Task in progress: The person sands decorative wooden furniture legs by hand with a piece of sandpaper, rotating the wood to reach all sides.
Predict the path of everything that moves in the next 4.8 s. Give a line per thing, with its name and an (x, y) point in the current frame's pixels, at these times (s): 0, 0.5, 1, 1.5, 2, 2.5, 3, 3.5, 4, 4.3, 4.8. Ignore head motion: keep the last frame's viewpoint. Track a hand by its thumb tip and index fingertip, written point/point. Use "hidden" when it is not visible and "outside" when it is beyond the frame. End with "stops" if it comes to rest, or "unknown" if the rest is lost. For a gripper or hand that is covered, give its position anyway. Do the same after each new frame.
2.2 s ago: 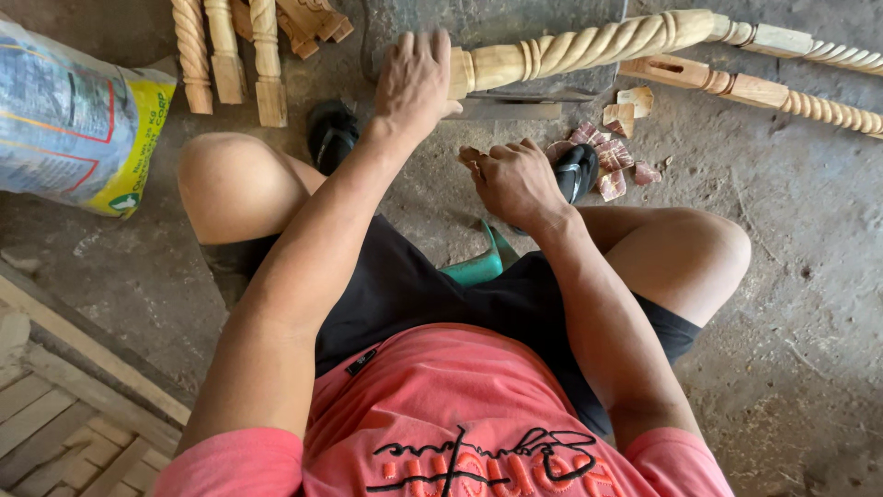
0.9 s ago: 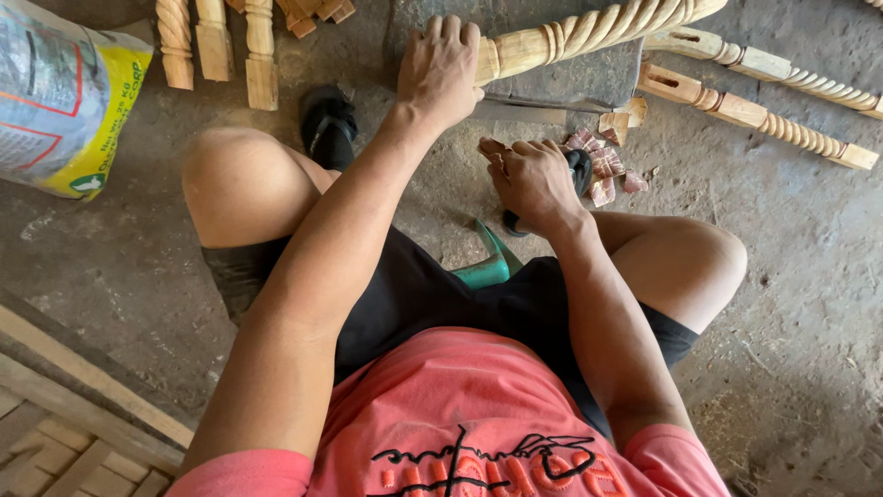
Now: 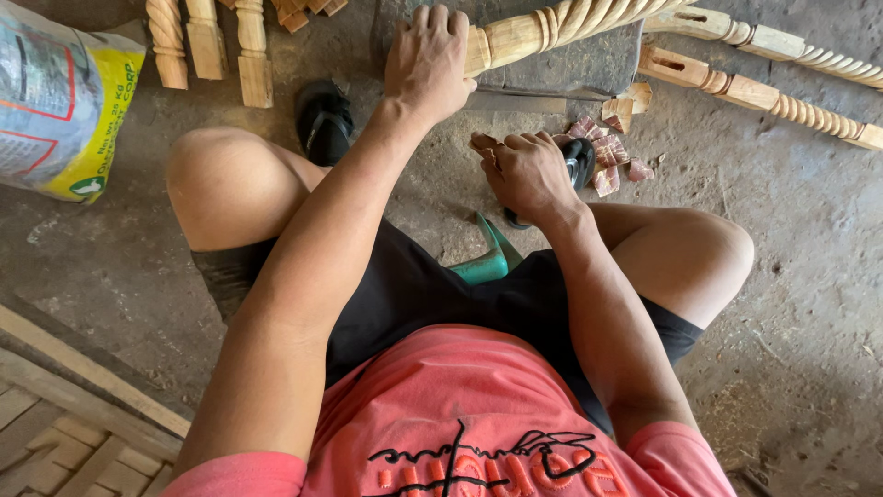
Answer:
spiral-carved wooden furniture leg: (563, 21) (564, 22) (569, 26) (569, 40) stops
folded reddish-brown sandpaper: (484, 145) (495, 140) outside (530, 57) (485, 21) (494, 49) (484, 54) (500, 35) (492, 62) stops
left hand: (465, 78)/(452, 22) (471, 86)/(454, 21) (472, 81)/(454, 29) (471, 95)/(456, 44) (449, 75)/(451, 50) (468, 97)/(450, 50) (471, 87)/(452, 39) (472, 91)/(453, 41) (472, 89)/(454, 42) (474, 89)/(454, 46) (466, 87)/(454, 46)
right hand: (486, 162)/(494, 158) (488, 161)/(487, 136) (523, 2)/(519, 5) (524, 58)/(524, 29) (482, 35)/(476, 20) (501, 48)/(497, 13) (490, 69)/(491, 44) (489, 66)/(488, 37) (501, 69)/(504, 35) (508, 67)/(504, 43) (511, 69)/(506, 40)

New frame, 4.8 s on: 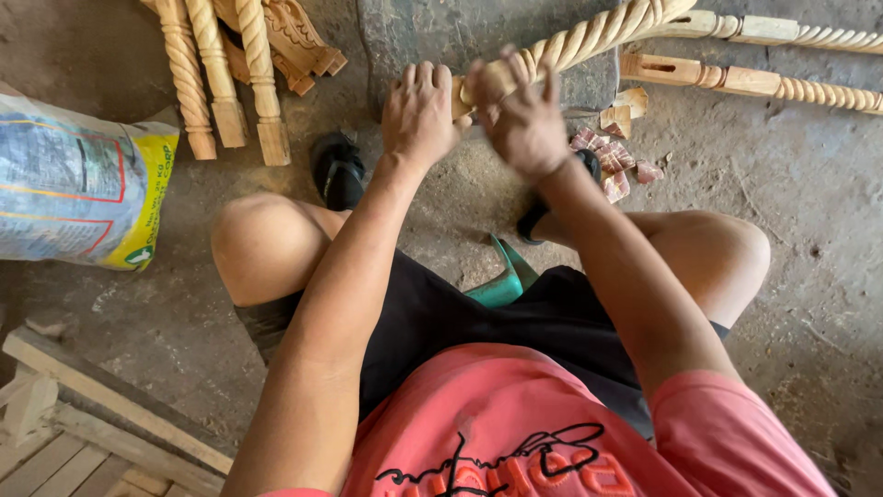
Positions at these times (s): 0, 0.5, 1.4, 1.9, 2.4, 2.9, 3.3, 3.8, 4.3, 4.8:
folded reddish-brown sandpaper: (484, 83) (502, 59) (477, 78) (472, 55) (522, 72) (501, 101) (472, 91) (503, 58) (497, 62) (493, 63)
left hand: (459, 112)/(442, 76) (467, 119)/(440, 80) (450, 103)/(447, 75) (462, 103)/(445, 69) (448, 109)/(441, 69) (444, 117)/(431, 67) (426, 97)/(429, 66) (443, 86)/(438, 55) (445, 122)/(427, 65) (469, 116)/(430, 77)
right hand: (498, 90)/(489, 64) (486, 77)/(477, 69) (479, 65)/(479, 84) (472, 74)/(464, 55) (523, 92)/(509, 71) (498, 111)/(487, 92) (468, 77)/(470, 41) (491, 74)/(484, 62) (487, 72)/(478, 46) (488, 83)/(480, 58)

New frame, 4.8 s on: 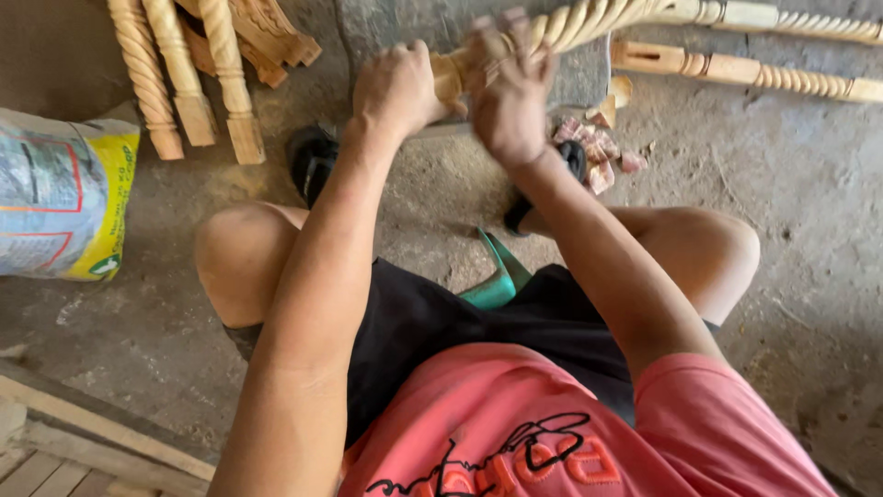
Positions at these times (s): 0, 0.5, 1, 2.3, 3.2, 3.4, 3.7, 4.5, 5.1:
spiral-carved wooden furniture leg: (531, 37) (529, 43) (538, 42) (611, 92) stops
folded reddish-brown sandpaper: (483, 52) (470, 63) (456, 44) (531, 194) (482, 197) (481, 200) (486, 206) (545, 196) (580, 209)
left hand: (460, 108)/(418, 69) (459, 115)/(420, 68) (434, 74)/(424, 60) (475, 183)/(451, 121) (462, 190)/(469, 143) (459, 186)/(469, 143) (440, 201)/(470, 165) (668, 405)/(694, 361) (603, 274)/(609, 217)
right hand: (479, 73)/(469, 48) (470, 76)/(468, 42) (455, 65)/(456, 76) (533, 210)/(522, 198) (492, 220)/(488, 214) (489, 224)/(485, 218) (491, 230)/(486, 214) (540, 212)/(534, 191) (530, 235)/(520, 227)

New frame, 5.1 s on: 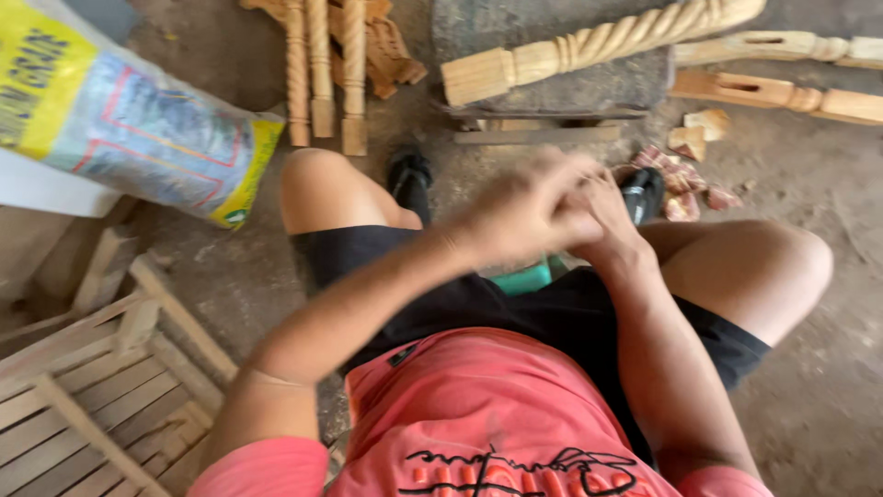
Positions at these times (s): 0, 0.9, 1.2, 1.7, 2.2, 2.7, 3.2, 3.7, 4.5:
spiral-carved wooden furniture leg: (600, 43) (600, 43) (600, 43) (600, 43) (600, 43) (600, 43) (563, 63) (568, 52) (578, 65)
folded reddish-brown sandpaper: (589, 179) (545, 69) (532, 79) (545, 120) (567, 118) (566, 120) (530, 85) (525, 75) (529, 72)
left hand: (590, 225)/(597, 169) (541, 66)/(535, 79) (522, 54)/(524, 63) (531, 108)/(541, 104) (553, 128)/(549, 118) (535, 134)/(531, 125) (514, 113)/(497, 83) (497, 104)/(497, 87) (503, 104)/(498, 91)
right hand: (552, 217)/(544, 210) (641, 146)/(628, 140) (781, 126)/(731, 125) (584, 117)/(558, 113) (584, 106)/(577, 111) (554, 105)/(553, 107) (533, 72)/(541, 85) (532, 65)/(541, 82) (533, 52)/(537, 71)

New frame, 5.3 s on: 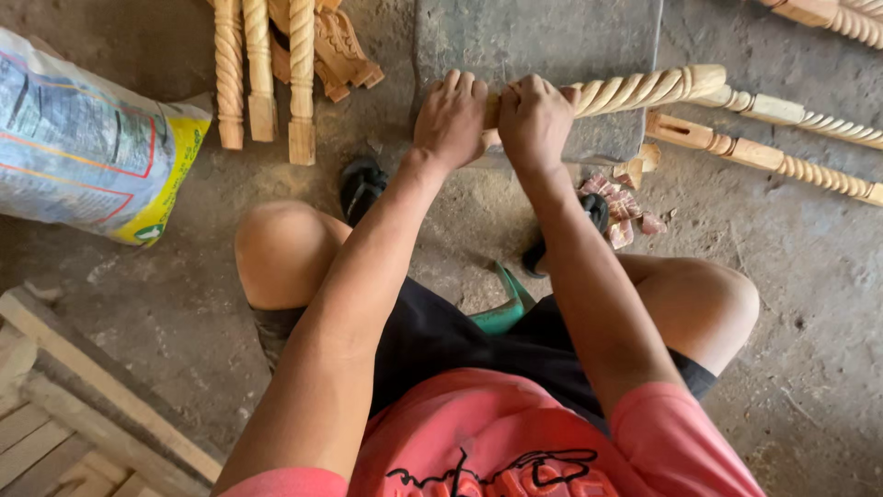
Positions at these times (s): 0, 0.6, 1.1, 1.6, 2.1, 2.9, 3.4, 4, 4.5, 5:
spiral-carved wooden furniture leg: (577, 99) (577, 99) (580, 90) (579, 80) (579, 83) (576, 105) (576, 105) (576, 105) (561, 105) (565, 106)
folded reddish-brown sandpaper: (513, 92) (506, 84) (525, 107) (530, 99) (519, 88) (514, 211) (492, 193) (534, 167) (546, 152) (540, 86)
left hand: (476, 128)/(472, 100) (484, 119)/(477, 100) (491, 121)/(477, 91) (494, 136)/(479, 84) (469, 100)/(476, 89) (521, 221)/(510, 209) (486, 194)/(487, 191) (527, 180)/(514, 162) (473, 116)/(457, 82) (468, 138)/(461, 104)
right hand: (518, 83)/(517, 109) (517, 81)/(518, 93) (521, 91)/(525, 111) (530, 93)/(531, 119) (523, 80)/(522, 101) (523, 211)/(511, 203) (510, 217)/(500, 194) (526, 187)/(540, 153) (542, 162)/(541, 151) (528, 100)/(530, 87)

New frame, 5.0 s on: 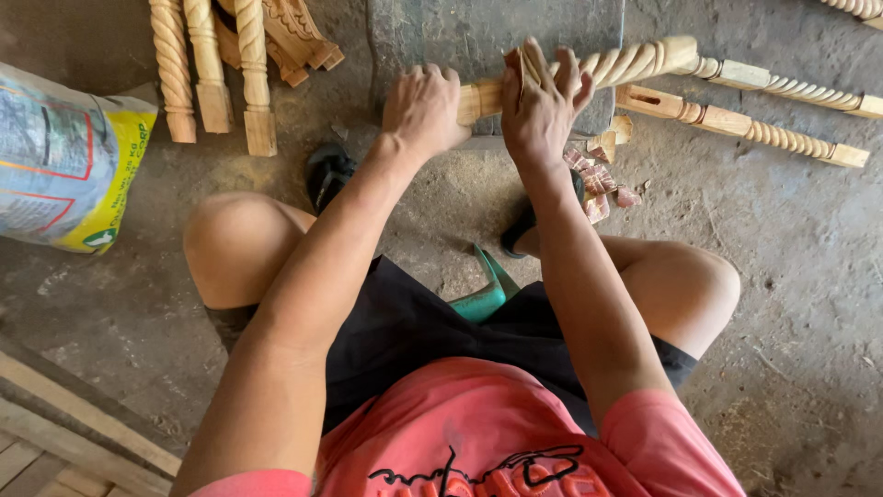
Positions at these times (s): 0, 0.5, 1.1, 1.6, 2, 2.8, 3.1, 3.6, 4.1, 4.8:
spiral-carved wooden furniture leg: (552, 81) (558, 85) (557, 86) (549, 59) (547, 57) (554, 79) (556, 77) (559, 74) (555, 74) (553, 79)
folded reddish-brown sandpaper: (526, 62) (485, 106) (532, 93) (509, 85) (511, 51) (481, 95) (475, 86) (495, 81) (483, 88) (511, 67)
left hand: (453, 121)/(443, 86) (459, 103)/(447, 81) (471, 145)/(436, 68) (473, 118)/(443, 75) (453, 112)/(444, 79) (455, 102)/(450, 82) (455, 93)/(452, 74) (470, 122)/(449, 85) (466, 102)/(454, 73) (464, 122)/(449, 78)
right hand: (513, 78)/(515, 64) (498, 97)/(506, 60) (509, 105)/(505, 95) (516, 106)/(525, 68) (516, 73)/(512, 50) (478, 93)/(475, 69) (470, 107)/(481, 68) (489, 96)/(502, 61) (521, 79)/(533, 46) (508, 64)/(503, 60)

